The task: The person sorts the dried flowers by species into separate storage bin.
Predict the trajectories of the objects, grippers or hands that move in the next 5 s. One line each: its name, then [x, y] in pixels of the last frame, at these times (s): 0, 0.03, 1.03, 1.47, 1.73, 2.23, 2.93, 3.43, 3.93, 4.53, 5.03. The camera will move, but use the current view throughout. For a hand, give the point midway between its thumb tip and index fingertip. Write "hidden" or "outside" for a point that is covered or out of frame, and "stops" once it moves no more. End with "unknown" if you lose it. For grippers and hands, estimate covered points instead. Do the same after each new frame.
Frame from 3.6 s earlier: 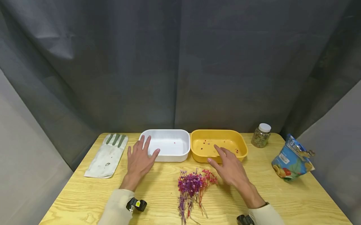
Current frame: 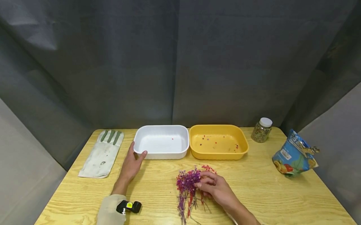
small purple dried flower sprig: [195, 178] [195, 177] [193, 142] [186, 135] [184, 134] [178, 143] stops
right hand: [202, 178] [202, 178] [196, 144] [191, 137] [189, 135] [190, 135] [193, 140] [197, 154] [200, 170] [200, 185] [198, 186]

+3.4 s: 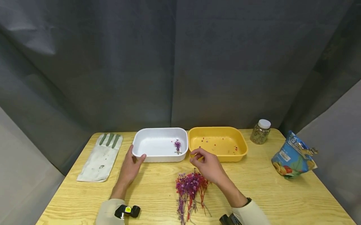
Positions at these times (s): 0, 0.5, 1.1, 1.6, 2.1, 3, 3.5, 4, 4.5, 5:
purple dried flower sprig: [191, 186] [191, 186] [191, 186] [191, 185] [193, 183] [196, 181] [196, 178] [193, 179] [194, 177] [196, 167]
right hand: [196, 156] [199, 172] [199, 188] [197, 189] [202, 188] [202, 185] [201, 181] [201, 182] [200, 181] [200, 173]

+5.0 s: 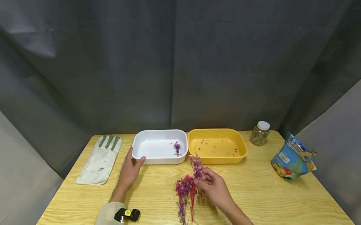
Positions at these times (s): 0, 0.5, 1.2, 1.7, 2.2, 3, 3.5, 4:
purple dried flower sprig: [196, 169] [191, 173] [190, 179] [192, 173] [193, 151] [180, 137] [175, 143] [177, 144]
right hand: [200, 175] [199, 177] [196, 187] [197, 181] [198, 159] [186, 141] stops

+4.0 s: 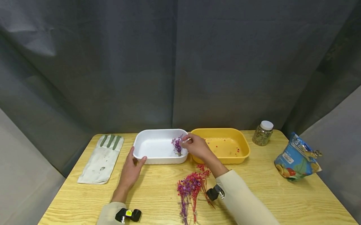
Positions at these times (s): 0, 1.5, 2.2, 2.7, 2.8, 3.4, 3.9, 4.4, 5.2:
long purple dried flower sprig: [184, 199] [184, 199] [184, 199] [184, 198] [184, 197] [184, 194] [186, 191] [187, 189] [192, 159]
right hand: [188, 142] [191, 192] [191, 202] [189, 200] [189, 200] [191, 195] [190, 195] [190, 192] [197, 159]

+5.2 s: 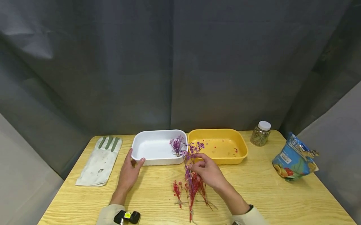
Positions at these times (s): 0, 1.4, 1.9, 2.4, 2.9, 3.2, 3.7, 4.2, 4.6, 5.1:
long purple dried flower sprig: [190, 160] [178, 141] stops
left hand: [144, 152] [144, 152] [144, 152] [143, 149] [150, 147] [158, 148] [173, 156] [183, 164] [188, 174] [184, 185]
right hand: [195, 160] [187, 138] [194, 145] [205, 154] [212, 157] [219, 156] [235, 151] [244, 149] stops

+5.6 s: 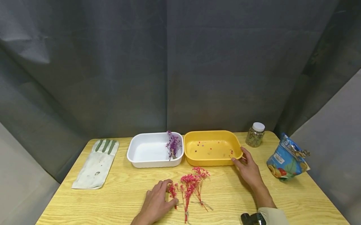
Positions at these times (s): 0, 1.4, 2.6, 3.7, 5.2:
small red dried flower sprig: [173, 191] [173, 190] [182, 173] [195, 142] [198, 151]
left hand: [181, 188] [179, 189] [188, 172] [200, 142] [196, 156]

